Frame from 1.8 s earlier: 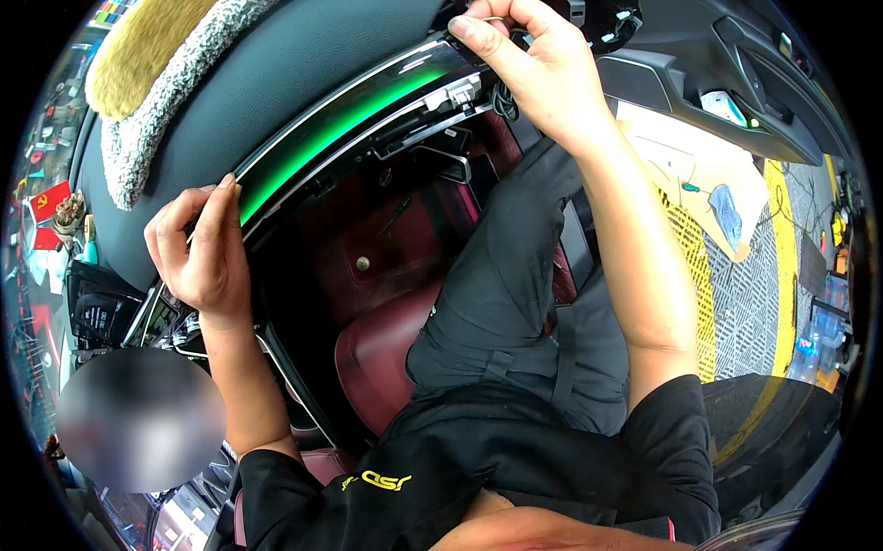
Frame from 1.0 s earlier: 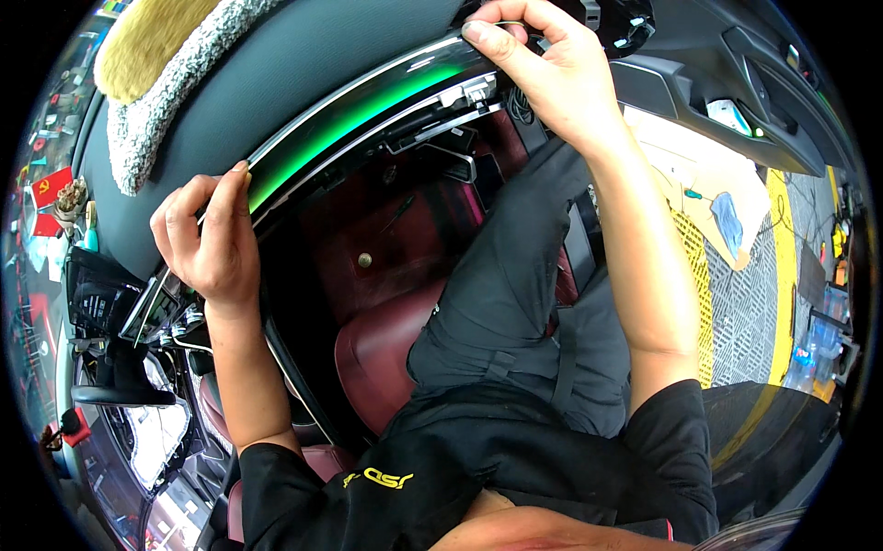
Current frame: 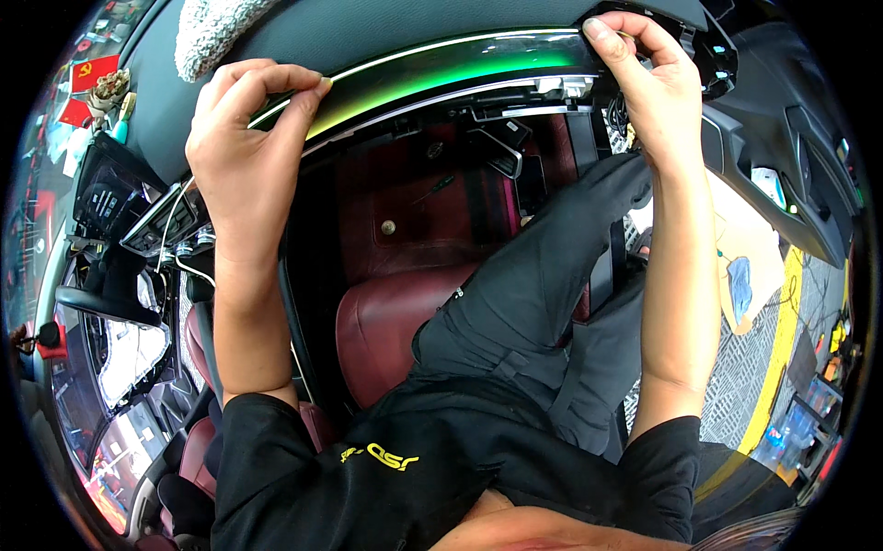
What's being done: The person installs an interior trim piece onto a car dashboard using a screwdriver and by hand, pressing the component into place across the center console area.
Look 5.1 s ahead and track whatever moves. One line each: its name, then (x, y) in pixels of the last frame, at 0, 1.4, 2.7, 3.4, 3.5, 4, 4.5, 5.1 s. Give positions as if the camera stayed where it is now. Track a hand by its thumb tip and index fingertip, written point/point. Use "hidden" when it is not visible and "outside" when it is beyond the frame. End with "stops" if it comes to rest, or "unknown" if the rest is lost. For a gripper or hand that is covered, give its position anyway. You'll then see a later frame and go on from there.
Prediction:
thin LED light strip: (339, 76) (299, 97) (226, 147) (226, 151) (227, 148) (252, 135) (224, 149) (251, 128)
left hand: (312, 89)/(308, 78) (426, 146)/(425, 76) (274, 189)/(226, 166) (262, 193)/(220, 167) (263, 194)/(222, 164) (292, 183)/(256, 148) (255, 188)/(211, 166) (364, 161)/(347, 110)
right hand: (593, 33)/(595, 24) (581, 27)/(593, 20) (336, 155)/(292, 138) (344, 155)/(304, 129) (349, 152)/(306, 122) (394, 135)/(358, 96) (499, 114)/(500, 52) (601, 49)/(619, 32)

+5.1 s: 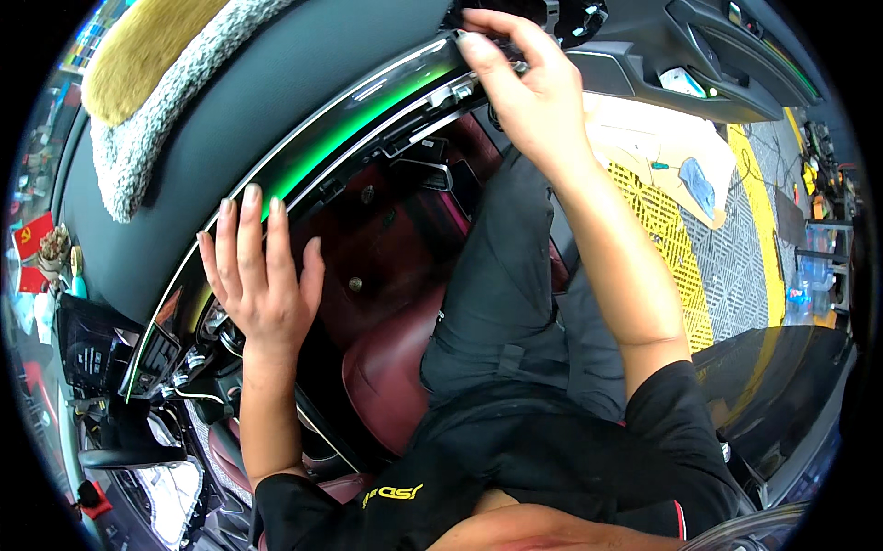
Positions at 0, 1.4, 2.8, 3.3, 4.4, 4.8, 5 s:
thin LED light strip: (193, 251) (181, 250) (164, 286) (162, 291) (157, 295) (157, 298) (154, 302)
left hand: (302, 240)/(268, 202) (347, 203)/(321, 141) (139, 354)/(129, 350) (127, 359)/(120, 358) (137, 354)/(125, 352) stops
right hand: (460, 46)/(471, 21) (452, 109)/(449, 47) (176, 279)/(153, 291) (165, 271)/(146, 281) (165, 275)/(152, 280) (170, 271)/(158, 274) (172, 267)/(157, 267)

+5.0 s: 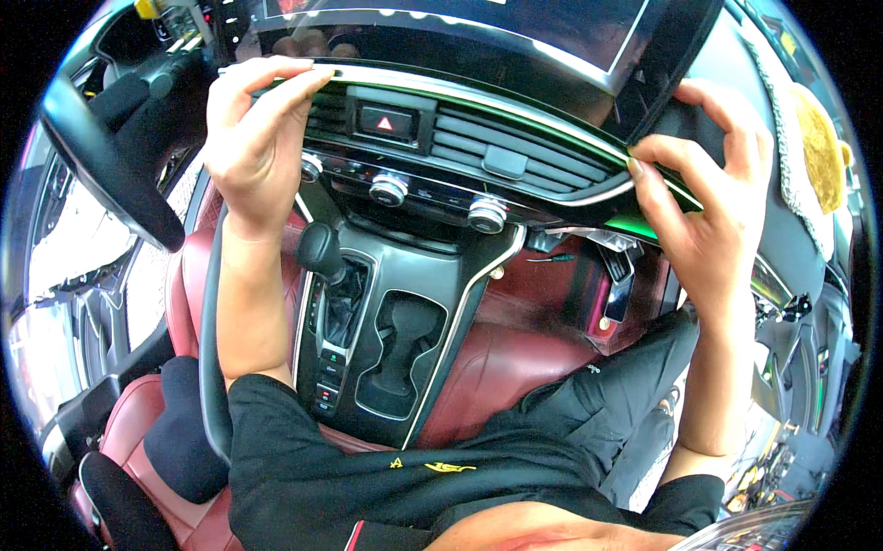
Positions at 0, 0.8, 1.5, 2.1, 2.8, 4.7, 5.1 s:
thin LED light strip: (621, 152) (613, 151) (603, 148) (617, 153) (605, 146) (681, 190) (670, 182)
left hand: (312, 90)/(320, 64) (268, 68)/(248, 61) (268, 62)/(242, 59) (253, 67)/(238, 62) (236, 73)/(222, 70) (198, 86)/(194, 80) (173, 111)/(175, 108)
right hand: (657, 168)/(658, 147) (665, 170)/(671, 156) (670, 172)/(677, 156) (656, 172)/(667, 155) (632, 161)/(652, 149) (807, 374)/(806, 361) (797, 364)/(798, 351)

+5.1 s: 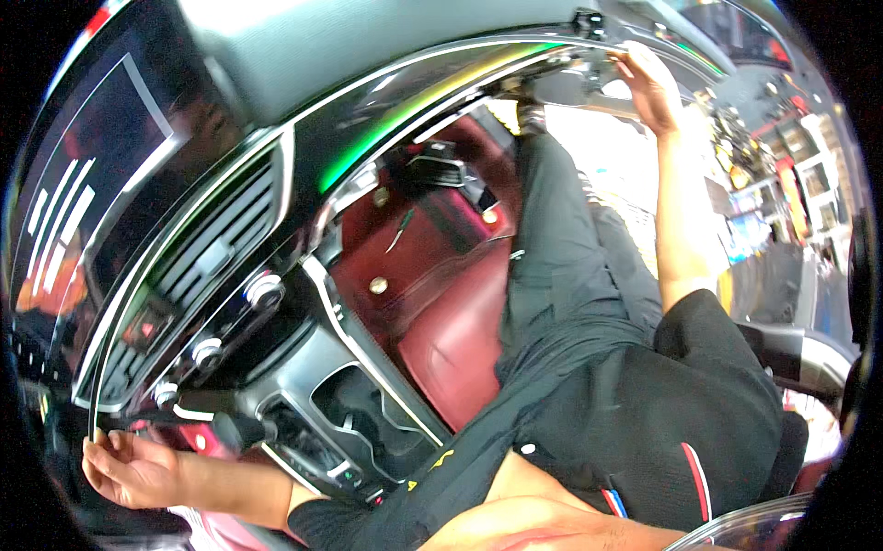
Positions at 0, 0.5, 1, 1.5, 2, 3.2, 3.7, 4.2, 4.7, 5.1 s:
thin LED light strip: (292, 120) (281, 114) (294, 126) (306, 123) (334, 140) (337, 87) (352, 102) (354, 77) (360, 74) (351, 78)
left hand: (89, 451)/(88, 447) (133, 545)/(131, 534) (91, 429)/(79, 424) (96, 460)/(101, 457) (85, 433)/(74, 427) (85, 367)/(74, 383) (83, 369)/(77, 383) (94, 366)/(84, 374) (99, 370)/(86, 368) (96, 372)/(82, 367)
right hand: (635, 54)/(624, 46) (607, 34)/(593, 29) (572, 30)/(562, 28) (585, 28)/(573, 33) (603, 33)/(589, 25) (606, 19)/(594, 21) (609, 14)/(595, 5) (620, 13)/(606, 1) (617, 13)/(602, 2) (603, 23)/(588, 5)

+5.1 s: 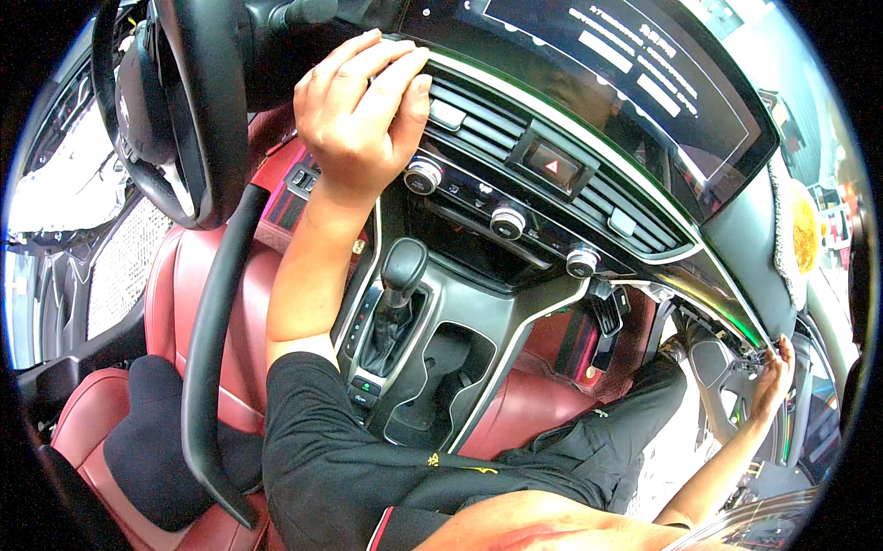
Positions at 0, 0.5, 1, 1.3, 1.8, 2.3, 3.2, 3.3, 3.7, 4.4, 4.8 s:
thin LED light strip: (704, 242) (704, 242) (668, 203) (624, 151) (630, 151) (628, 149) (628, 149) (628, 149) (627, 150) (611, 151) (610, 153)
left hand: (420, 73)/(420, 50) (395, 62)/(406, 42) (390, 66)/(397, 42) (381, 62)/(381, 37) (383, 63)/(384, 35) (383, 64)/(362, 37) (384, 64)/(371, 35) (384, 63)/(377, 33) (379, 63)/(384, 34) stops
right hand: (779, 355)/(784, 336) (761, 322)/(769, 300) (685, 235)/(684, 197) (659, 188)/(642, 152) (674, 182)/(650, 147) (666, 181)/(646, 145) (666, 183)/(648, 147) (667, 182)/(648, 146) (665, 180)/(645, 146) (658, 193)/(630, 154) (661, 197)/(629, 156)

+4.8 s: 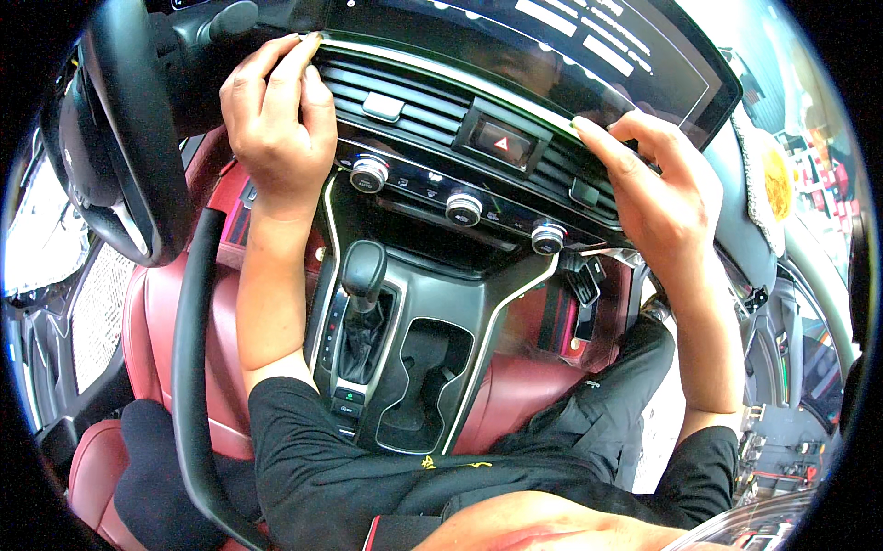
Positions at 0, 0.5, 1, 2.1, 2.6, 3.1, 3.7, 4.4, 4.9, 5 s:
thin LED light strip: (566, 124) (563, 120) (561, 121) (637, 161) (664, 185) (672, 201) (674, 205) (678, 207) stops
left hand: (311, 65)/(316, 36) (351, 75)/(376, 43) (467, 139)/(477, 80) (518, 181)/(555, 125) (518, 165)/(553, 117) (545, 192)/(594, 145) (544, 194)/(607, 155) (555, 197)/(607, 152) stops
right hand: (624, 163)/(586, 125) (621, 162)/(581, 126) (613, 162)/(580, 124) (621, 174)/(574, 128) (684, 226)/(669, 181) (690, 230)/(672, 208) (687, 243)/(678, 211) (689, 228)/(687, 212) (696, 221)/(710, 222) (695, 221)/(708, 223)

